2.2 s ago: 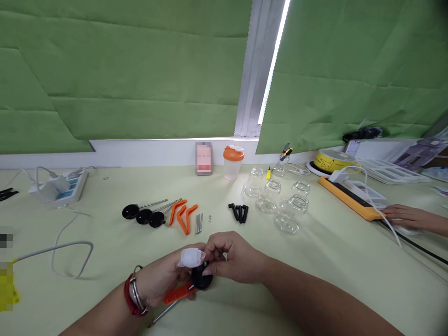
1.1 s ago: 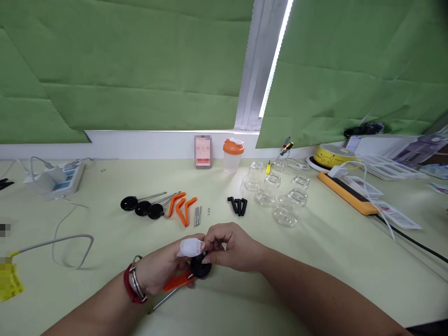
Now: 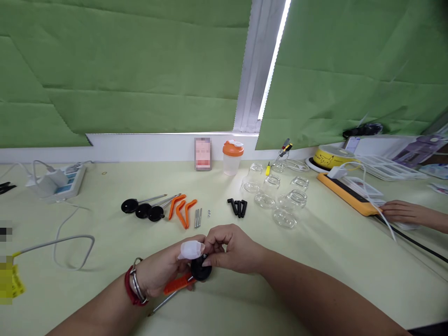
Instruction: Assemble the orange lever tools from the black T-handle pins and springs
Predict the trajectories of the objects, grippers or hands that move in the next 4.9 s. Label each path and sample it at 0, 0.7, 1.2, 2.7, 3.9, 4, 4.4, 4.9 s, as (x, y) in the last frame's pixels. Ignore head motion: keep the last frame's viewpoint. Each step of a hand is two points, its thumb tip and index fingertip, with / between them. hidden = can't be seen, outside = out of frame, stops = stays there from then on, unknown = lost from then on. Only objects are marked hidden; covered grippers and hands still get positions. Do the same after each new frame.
assembled black pump head with orange lever and spout: (201, 269) (201, 268) (200, 267) (201, 265) (195, 231) (191, 226) (183, 225) (183, 225)
left hand: (205, 249)/(207, 254) (204, 244)/(208, 256) (200, 238)/(211, 258) (193, 221)/(215, 259) (204, 226)/(201, 224) (202, 225)/(195, 220) (197, 220)/(187, 216) (197, 222)/(187, 216)
right hand: (204, 267)/(207, 257) (203, 268)/(207, 256) (205, 266)/(206, 255) (204, 261)/(203, 249) (224, 225)/(216, 218) (226, 213)/(218, 215) (218, 219)/(214, 218) (217, 221)/(212, 219)

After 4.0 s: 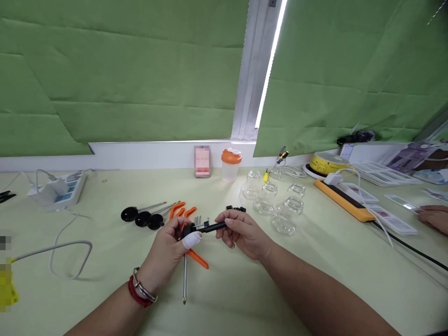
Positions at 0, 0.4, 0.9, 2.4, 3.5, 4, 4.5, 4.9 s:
assembled black pump head with orange lever and spout: (190, 233) (183, 233) (183, 233) (207, 197) stops
black round cap with metal rod: (155, 221) (155, 221) (155, 221) (155, 221) (154, 219) (156, 219) (162, 213) (180, 227)
orange angled lever: (179, 214) (179, 214) (179, 214) (179, 214) (167, 220) (166, 220) (186, 205) (228, 208)
left hand: (201, 232)/(195, 227) (196, 227)/(187, 223) (196, 229)/(187, 223) (178, 222)/(177, 214) (156, 217)/(155, 209) (159, 218)/(157, 215) (166, 211)/(165, 203) (191, 229)/(190, 217)
right hand: (225, 220)/(217, 222) (217, 226)/(213, 225) (216, 228)/(211, 226) (225, 199)/(217, 196) (180, 230)/(184, 228) (178, 232)/(183, 234) (205, 205)/(207, 213) (240, 218)/(237, 210)

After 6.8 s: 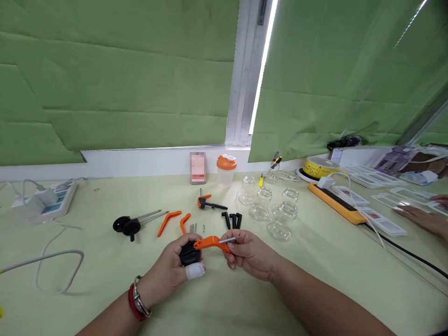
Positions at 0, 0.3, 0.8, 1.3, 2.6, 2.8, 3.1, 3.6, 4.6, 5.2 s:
black round cap with metal rod: (189, 254) (192, 257) (197, 269) (197, 285) (175, 275) (176, 254) (189, 251) (200, 265) (206, 274) (205, 271)
orange angled lever: (213, 242) (211, 248) (209, 260) (213, 282) (190, 280) (192, 248) (200, 240) (199, 255) (215, 261) (206, 262)
short metal pin: hidden hidden hidden hidden hidden hidden (195, 290) (201, 264) (203, 251) (201, 253)
left hand: (207, 266)/(204, 244) (209, 272)/(207, 252) (198, 252)/(209, 251) (204, 262)/(215, 268) (184, 248)/(202, 254) (180, 236)/(193, 231) (189, 232)/(197, 235) (199, 244)/(207, 251) (204, 250)/(215, 260) (202, 248)/(212, 261)
right hand: (227, 246)/(223, 241) (225, 251)/(222, 248) (220, 262)/(219, 258) (221, 244)/(215, 247) (192, 285)/(192, 280) (191, 302)/(194, 309) outside (205, 247)/(201, 247) (203, 240)/(203, 237) (204, 250)/(198, 253)

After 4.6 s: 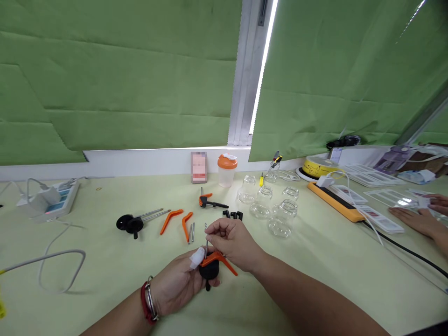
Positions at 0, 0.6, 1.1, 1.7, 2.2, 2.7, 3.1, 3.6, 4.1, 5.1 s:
black round cap with metal rod: (209, 269) (208, 266) (207, 267) (208, 266) (208, 267) (207, 265) (210, 266) (200, 251) (192, 238) (186, 235)
orange angled lever: (218, 257) (209, 258) (208, 258) (206, 259) (206, 259) (202, 260) (201, 264) (196, 243) (193, 226) (186, 223)
short metal pin: (206, 247) (204, 250) hidden hidden hidden hidden hidden hidden (202, 246) (197, 243)
black plastic spout tube: (240, 216) (240, 216) (240, 216) (240, 216) (240, 216) (240, 216) (240, 216) (240, 216) (239, 220) (216, 238)
left hand: (207, 246)/(218, 256) (205, 244)/(215, 257) (206, 245)/(214, 259) (204, 244)/(215, 258) (205, 242)/(216, 257) (203, 241)/(218, 246) (222, 274)/(229, 251) (220, 271)/(221, 258) (199, 235)/(201, 232) (193, 231)/(195, 227)
right hand: (206, 237)/(206, 234) (206, 246)/(201, 249) (207, 248)/(204, 251) (209, 250)/(202, 255) (213, 252)/(205, 261) (208, 292)/(203, 266) (211, 275)/(202, 267) (203, 279)/(199, 271) (241, 216)/(245, 221) (216, 240)/(217, 239)

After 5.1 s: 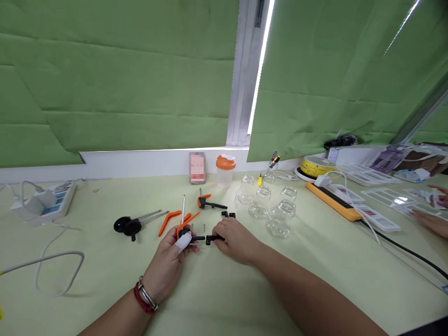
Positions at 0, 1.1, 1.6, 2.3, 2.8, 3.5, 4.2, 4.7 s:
black plastic spout tube: (215, 239) (210, 243) (210, 244) (208, 246) (200, 249) (207, 261) (205, 267) (203, 267)
left hand: (192, 233)/(193, 228) (199, 245)/(194, 233) (197, 246)/(194, 231) (199, 247)/(194, 231) (198, 251)/(184, 224) (207, 268)/(186, 213) (214, 278)/(195, 218) (213, 274)/(197, 220)
right hand: (215, 241)/(216, 241) (214, 246)/(210, 248) (216, 247)/(210, 252) (212, 249)/(199, 245) (201, 255)/(189, 244) (201, 256)/(194, 259) (197, 257)/(192, 262) (195, 258)/(188, 258)

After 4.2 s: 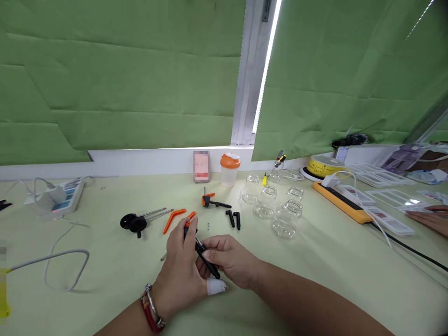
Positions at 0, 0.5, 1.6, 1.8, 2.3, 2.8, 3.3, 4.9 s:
black round cap with metal rod: (190, 233) (192, 235) (198, 247) (199, 249) (196, 254) (197, 261) (197, 275) hidden
orange angled lever: (187, 226) hidden hidden hidden hidden hidden (175, 291) hidden
black plastic spout tube: (210, 266) (208, 267) (207, 270) (207, 271) (201, 268) hidden hidden hidden
tiny metal nut: (209, 229) (209, 229) (209, 229) (209, 229) (209, 229) (208, 230) (212, 238) (202, 273)
left hand: (219, 277)/(199, 217) (217, 273)/(202, 219) (214, 275)/(205, 224) (212, 277)/(204, 224) (212, 281)/(204, 232) (202, 278)/(209, 240) (198, 263)/(211, 253) unknown
right hand: (202, 256)/(197, 260) (200, 256)/(192, 256) (200, 256)/(193, 261) (202, 258)/(193, 261) (207, 252)/(208, 253) (214, 235)/(211, 239) (216, 240)/(211, 243) (204, 275)/(200, 282)

